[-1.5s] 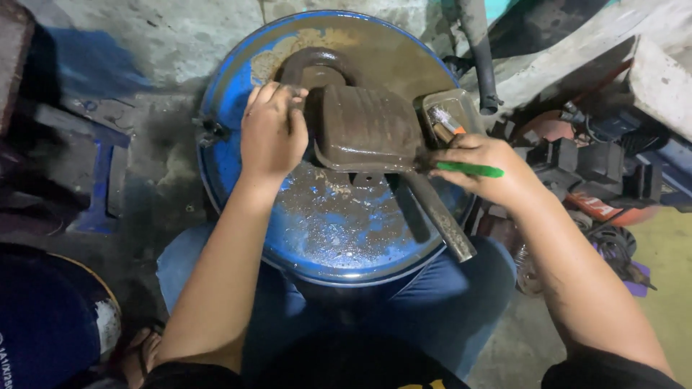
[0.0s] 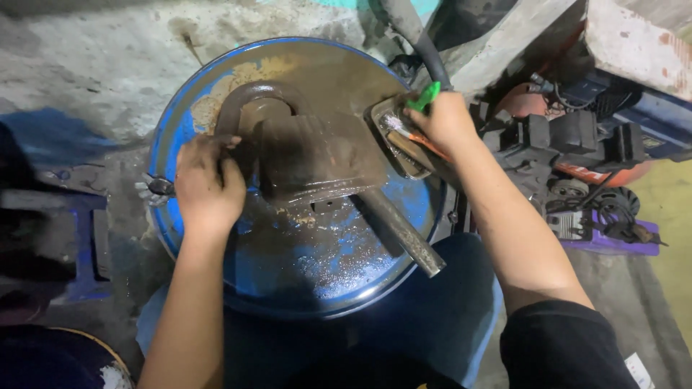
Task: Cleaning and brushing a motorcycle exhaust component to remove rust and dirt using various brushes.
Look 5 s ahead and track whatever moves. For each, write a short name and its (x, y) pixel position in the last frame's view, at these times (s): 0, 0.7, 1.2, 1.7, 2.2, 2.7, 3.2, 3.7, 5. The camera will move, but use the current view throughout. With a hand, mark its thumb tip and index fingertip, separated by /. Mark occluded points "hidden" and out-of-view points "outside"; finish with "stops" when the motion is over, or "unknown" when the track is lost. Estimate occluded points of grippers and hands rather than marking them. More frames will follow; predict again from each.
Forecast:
green-handled paintbrush: (423, 100) (225, 103) (241, 111) (249, 131) (250, 96) (243, 128) (248, 136) (252, 96) (265, 53)
left hand: (222, 161)/(236, 144) (145, 163)/(135, 131) (113, 180)/(94, 142) (122, 173)/(97, 142) (147, 161)/(118, 133) (158, 157)/(127, 131) (159, 156)/(130, 129) (164, 155)/(133, 127) (178, 155)/(149, 125)
right hand: (408, 111)/(415, 103) (223, 149)/(220, 132) (252, 132)/(245, 128) (228, 145)/(247, 154) (231, 108)/(248, 117) (226, 152)/(248, 163) (228, 164)/(251, 173) (233, 105)/(248, 109) (241, 54)/(252, 66)

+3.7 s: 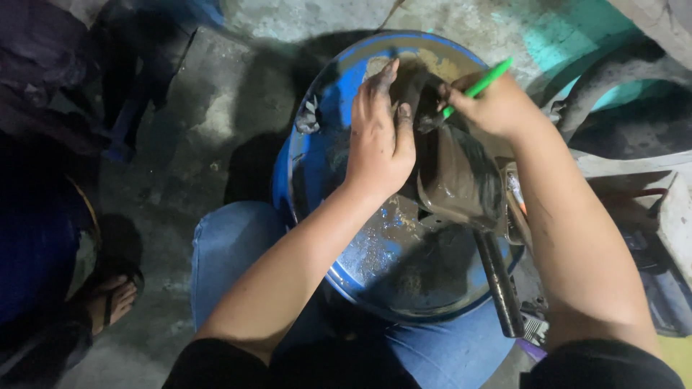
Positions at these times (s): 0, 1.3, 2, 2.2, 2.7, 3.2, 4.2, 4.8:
green-handled paintbrush: (465, 95) (477, 60) (475, 71) (464, 73) (489, 78) (479, 60) (462, 90) (457, 94)
left hand: (402, 106)/(396, 64) (404, 111)/(406, 70) (401, 112)/(404, 71) (402, 111)/(405, 71) (401, 113)/(405, 72) (404, 113)/(408, 74) (401, 107)/(398, 70) (396, 106)/(396, 68)
right hand: (443, 91)/(445, 101) (458, 47)/(453, 62) (458, 61)/(454, 74) (446, 58)/(437, 76) (472, 67)/(480, 90) (457, 51)/(480, 81) (443, 76)/(457, 104) (419, 86)/(422, 96)

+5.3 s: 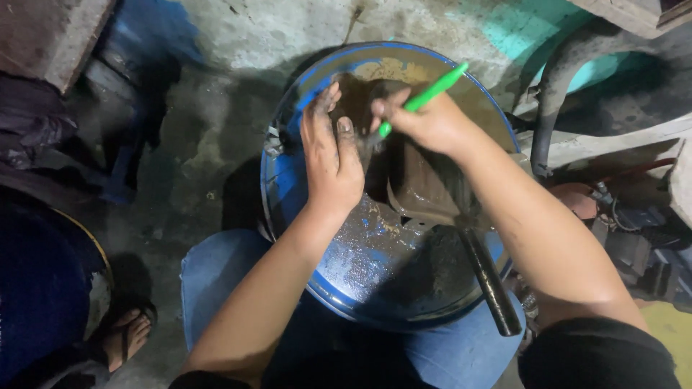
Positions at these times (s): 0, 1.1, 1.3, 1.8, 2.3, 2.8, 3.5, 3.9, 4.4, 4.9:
green-handled paintbrush: (412, 106) (420, 119) (423, 84) (421, 77) (557, 135) (547, 155) (500, 124) (524, 202) (554, 293) (529, 259)
left hand: (341, 121)/(336, 86) (344, 118)/(340, 87) (343, 119)/(340, 87) (349, 119)/(344, 89) (360, 121)/(355, 93) (356, 117)/(364, 94) (355, 120)/(357, 96) (363, 121)/(365, 100) (360, 122)/(363, 102) (361, 128)/(364, 106)
right hand: (373, 111)/(378, 123) (392, 128)/(390, 138) (391, 81)/(390, 100) (389, 77)/(393, 95) (535, 121)/(547, 140) (537, 150)/(540, 162) (479, 113)/(481, 132) (503, 192)/(498, 190) (527, 278)/(523, 280) (503, 247)/(502, 244)

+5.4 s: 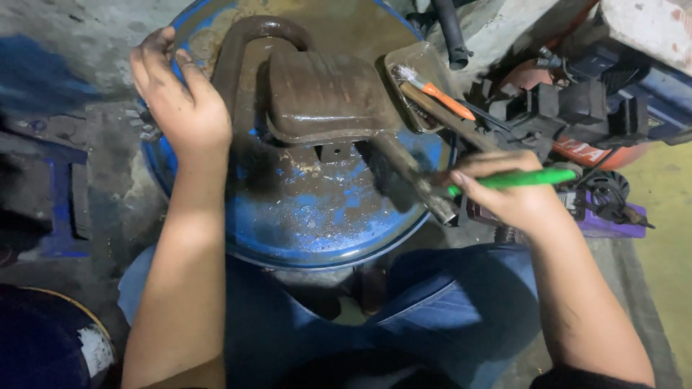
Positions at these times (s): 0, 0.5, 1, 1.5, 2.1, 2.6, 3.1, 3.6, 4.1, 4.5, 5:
green-handled paintbrush: (492, 183) (451, 155) (521, 61) (455, 27) (458, 13) (442, 47) (464, 49) (455, 77) (360, 128) (305, 217) (327, 162)
rusty motorcycle exhaust muffler with pipes: (327, 96) (327, 96) (327, 96) (327, 96) (327, 96) (328, 96) (327, 96) (331, 98) (346, 86) (331, 91) (331, 91)
left hand: (177, 57)/(170, 32) (182, 57)/(179, 34) (197, 56)/(196, 42) (200, 52)/(192, 42) (178, 89)/(174, 106) (218, 160)/(211, 148) (221, 163)/(209, 154) (265, 177)/(247, 171) (237, 147)/(253, 161) (226, 140)/(254, 145) (239, 124)/(276, 151)
right hand: (452, 178)/(447, 181) (419, 153)/(423, 153) (490, 44)/(471, 57) (444, 32)/(441, 33) (440, 15)/(443, 12) (422, 46)/(410, 36) (441, 49)/(429, 32) (437, 71)/(427, 50) (334, 135)/(323, 119) (278, 220)/(271, 209) (307, 178)/(295, 151)

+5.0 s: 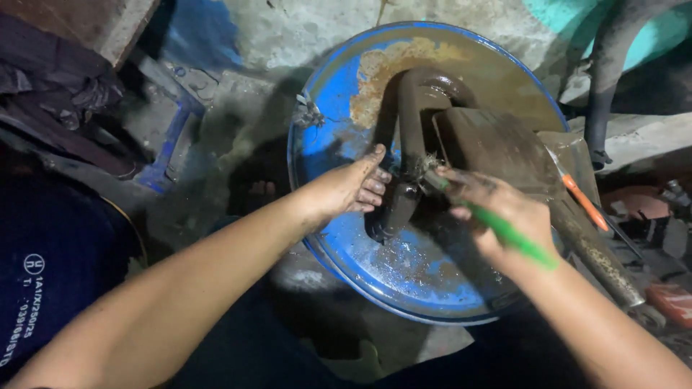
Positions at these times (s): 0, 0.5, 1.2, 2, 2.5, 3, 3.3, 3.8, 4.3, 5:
green-handled paintbrush: (487, 218) (453, 248) (469, 254) (450, 281) (665, 169) (621, 142) (636, 140) (552, 150) (488, 142) (481, 148)
left hand: (382, 143)/(390, 177) (383, 143)/(394, 180) (378, 137)/(392, 178) (380, 147)/(387, 183) (394, 172)/(392, 183) (376, 151)/(383, 172) (382, 157)/(384, 175) (383, 143)/(390, 174) (370, 134)/(385, 175) (386, 136)/(376, 177)
right hand: (465, 226)/(448, 192) (425, 249)/(427, 239) (431, 250)/(428, 243) (419, 274)/(419, 269) (632, 164)/(637, 157) (606, 138)/(603, 136) (625, 135)/(621, 131) (534, 150)/(520, 141) (464, 139)/(457, 136) (461, 148)/(451, 144)

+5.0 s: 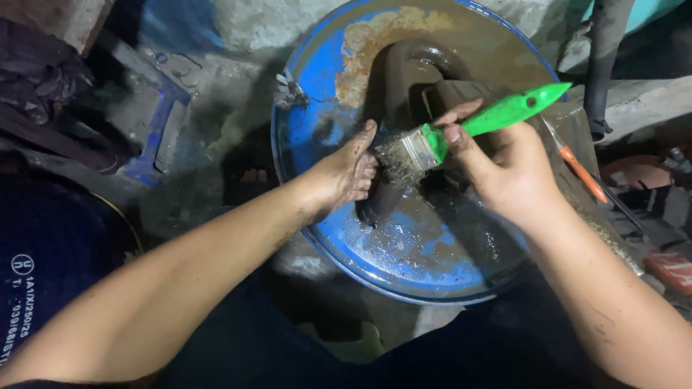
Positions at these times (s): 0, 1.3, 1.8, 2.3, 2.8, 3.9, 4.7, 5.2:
green-handled paintbrush: (474, 128) (448, 166) (436, 181) (515, 138) (671, 120) (583, 152) (583, 152) hidden
wooden-handled wire brush: (579, 200) (579, 200) (579, 200) (579, 200) (579, 200) (579, 200) (602, 188) (601, 153)
left hand: (374, 119)/(365, 163) (376, 130)/(375, 127) (374, 117)/(359, 158) (384, 156)/(389, 133) (390, 163)/(378, 160) (389, 160)/(374, 154) (392, 162)/(380, 154) (384, 158)/(382, 157)
right hand: (452, 128)/(441, 125) (429, 179)/(418, 168) (418, 196)/(404, 188) (492, 155)/(478, 135) (661, 116)/(663, 112) (584, 196)/(582, 185) (592, 188)/(597, 187) (629, 176)/(608, 149)

